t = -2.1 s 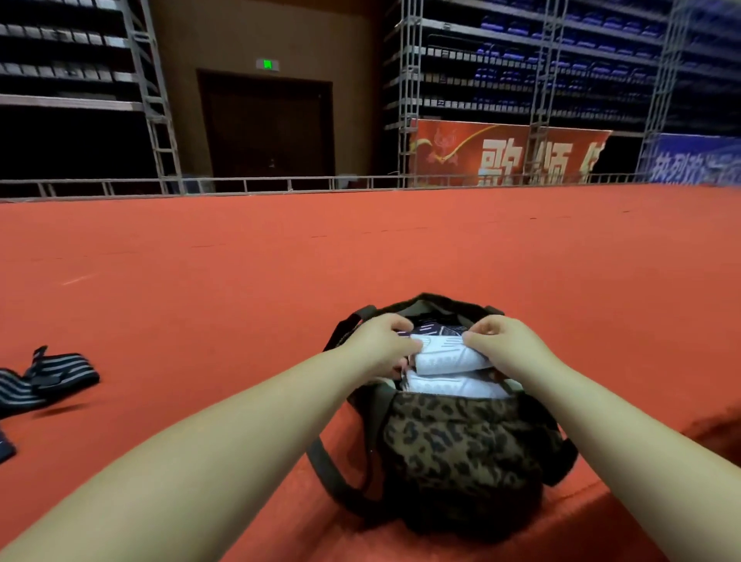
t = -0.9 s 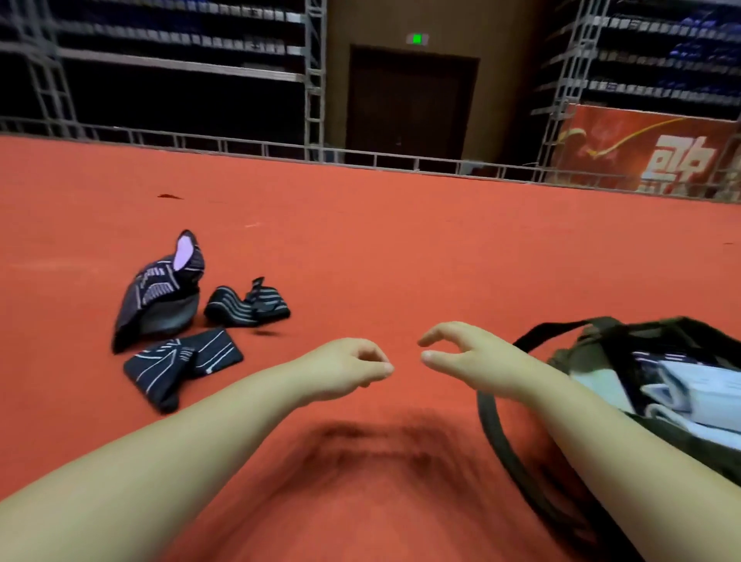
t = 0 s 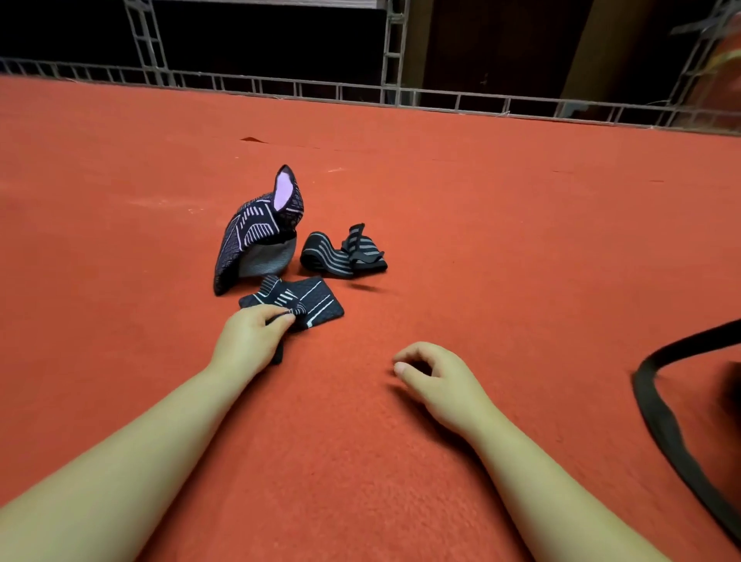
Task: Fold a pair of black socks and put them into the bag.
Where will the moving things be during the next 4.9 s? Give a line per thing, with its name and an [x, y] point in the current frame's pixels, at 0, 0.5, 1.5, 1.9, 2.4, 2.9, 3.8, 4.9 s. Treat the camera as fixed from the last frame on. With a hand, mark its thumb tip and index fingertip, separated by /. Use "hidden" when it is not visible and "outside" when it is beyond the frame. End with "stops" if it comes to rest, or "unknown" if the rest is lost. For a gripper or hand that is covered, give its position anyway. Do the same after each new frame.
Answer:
black sock with thin white lines: [292, 305] [432, 300] [449, 254] [436, 400] [434, 409] [435, 406] [443, 436] outside
left hand: [291, 314]/[290, 308] [434, 313]/[441, 318] [424, 202]/[426, 187] [412, 381]/[423, 365] [427, 431]/[425, 409] [416, 433]/[413, 423] [433, 429]/[407, 412] outside
right hand: [395, 366]/[391, 365] [465, 313]/[458, 291] [504, 222]/[510, 213] [471, 387]/[480, 383] [468, 395]/[466, 399] [473, 475]/[457, 407] [469, 428]/[470, 411] outside

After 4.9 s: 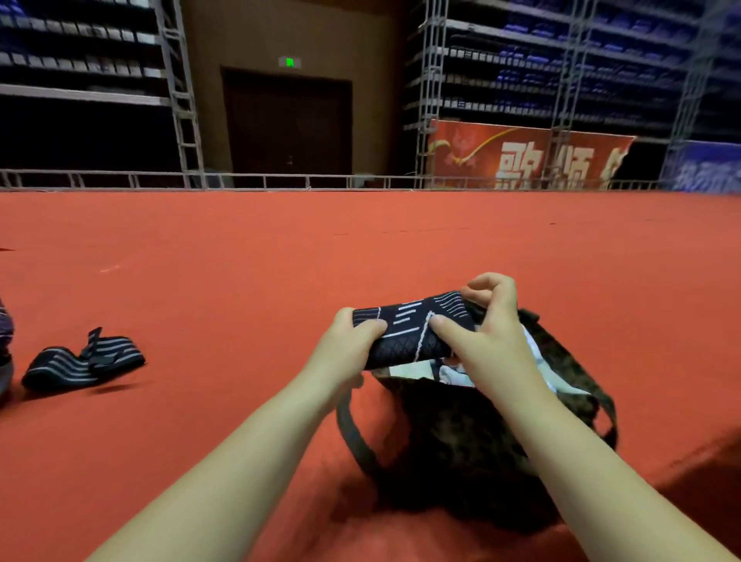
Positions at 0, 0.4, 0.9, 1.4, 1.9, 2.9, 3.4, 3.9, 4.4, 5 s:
black sock with thin white lines: [411, 330] [485, 312] [478, 316] [464, 314] [441, 321] stops
black band with gray stripes: [83, 363] [83, 363] [83, 363] [83, 363] [83, 363] [98, 357] [143, 375] [182, 386] [185, 397] [226, 421]
left hand: [385, 318]/[378, 318] [463, 316]/[459, 321] [457, 305]/[439, 302] [436, 301]/[437, 308] [250, 363]/[256, 368] [130, 348]/[114, 341] [106, 352]/[136, 364] [136, 376]/[116, 348] [98, 378]/[80, 358] [138, 364]/[146, 357]
right hand: [433, 310]/[469, 281] [498, 297]/[512, 303] [477, 325]/[467, 325] [462, 295]/[478, 324] [264, 339]/[281, 351] [157, 394]/[170, 408] [183, 358]/[187, 343] [179, 363]/[182, 380] [228, 354]/[219, 364] [233, 350]/[226, 346]

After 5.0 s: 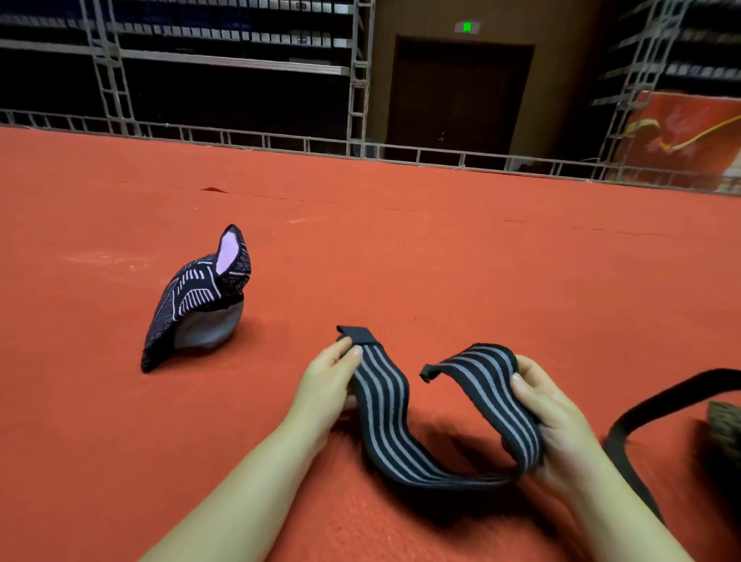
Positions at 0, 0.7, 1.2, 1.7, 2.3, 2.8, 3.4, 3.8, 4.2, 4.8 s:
black band with gray stripes: [440, 446] [386, 424] [390, 434] [396, 400] [395, 417] [393, 445] [406, 443] [552, 439] outside outside
left hand: [361, 346]/[363, 338] [344, 378]/[331, 340] [399, 410]/[399, 364] [415, 408]/[422, 415] [389, 386]/[385, 372] [385, 406]/[377, 381] [403, 427]/[409, 415] [488, 393]/[494, 404] outside outside
right hand: [507, 374]/[490, 363] [378, 371]/[377, 361] [443, 465]/[432, 422] [467, 415]/[453, 383] [410, 413]/[399, 413] [401, 431]/[401, 417] [411, 453]/[437, 464] [557, 464]/[557, 445] outside outside

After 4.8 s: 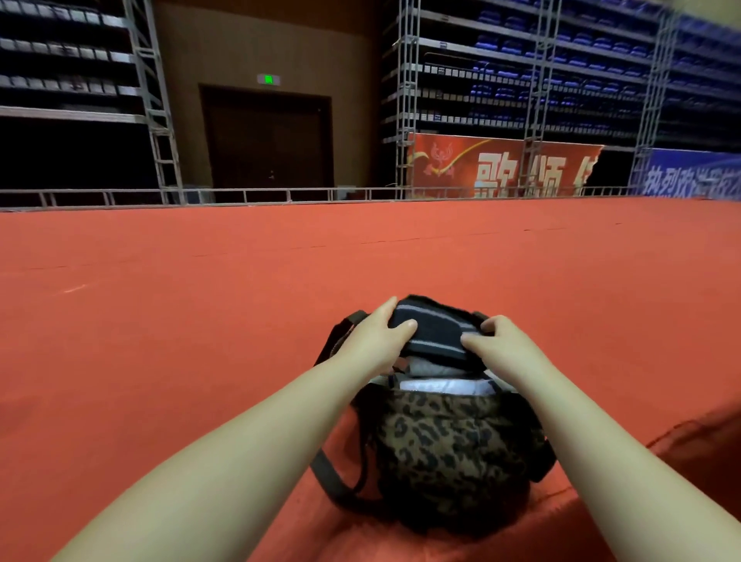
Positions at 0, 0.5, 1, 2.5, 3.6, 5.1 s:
black band with gray stripes: [438, 334] [416, 348] [311, 352] stops
left hand: [413, 316]/[397, 289] [409, 332]/[396, 329] [222, 368]/[229, 364] [67, 464]/[81, 439] [1, 463]/[73, 473] unknown
right hand: [465, 336]/[478, 331] [445, 329]/[458, 351] [232, 356]/[240, 354] [91, 404]/[91, 402] [80, 462]/[73, 444] [157, 387]/[134, 412]

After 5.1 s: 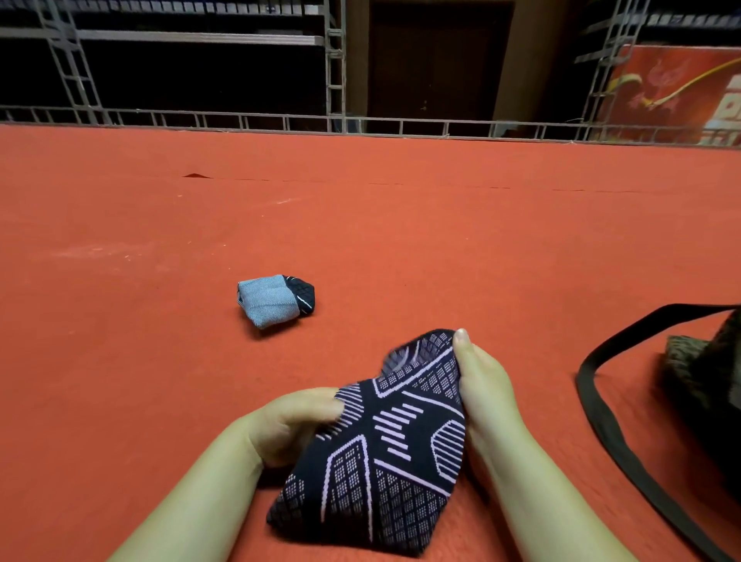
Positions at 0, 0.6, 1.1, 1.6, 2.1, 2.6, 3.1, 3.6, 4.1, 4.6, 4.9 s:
black sock with purple pattern: [382, 440] [344, 438] [375, 426] [390, 281] [395, 387] [405, 408] [402, 431] [588, 390] outside outside outside
leopard-print bag: [702, 400] [702, 400] [702, 400] [702, 400] [702, 400] [702, 400] [702, 400] [702, 400] [702, 400] [702, 400] outside
right hand: [451, 330]/[424, 353] [379, 371]/[382, 388] [427, 352]/[418, 345] [419, 298]/[424, 265] [427, 414]/[430, 404] [437, 375]/[440, 385] [415, 407]/[443, 423] [665, 392]/[664, 328] outside outside outside

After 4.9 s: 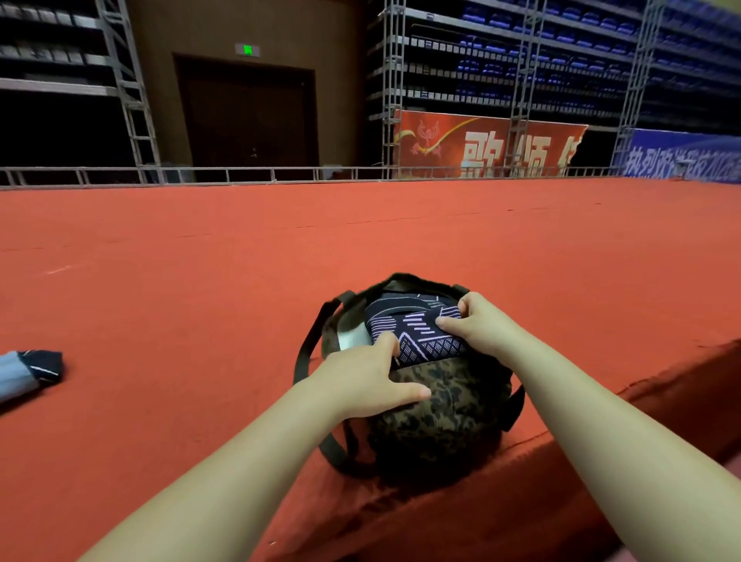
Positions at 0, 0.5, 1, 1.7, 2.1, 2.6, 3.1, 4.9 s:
black sock with purple pattern: [419, 336] [450, 341] [442, 320] [390, 342] [390, 342] hidden hidden hidden
black sock with blue-gray lining: [27, 372] [27, 372] [27, 372] [27, 372] [27, 372] [27, 372] [29, 381] [87, 424]
leopard-print bag: [424, 382] [422, 379] [423, 366] [259, 369] stops
left hand: [426, 390]/[398, 355] [446, 399]/[448, 344] [438, 343]/[439, 358] [351, 344]/[350, 360] [150, 377]/[161, 389] outside outside outside
right hand: [434, 317]/[460, 316] [465, 311]/[476, 340] [484, 301]/[513, 334] [384, 276]/[406, 318] [186, 321]/[214, 355] [70, 393]/[105, 411] [76, 385]/[96, 400] [119, 365]/[137, 375]

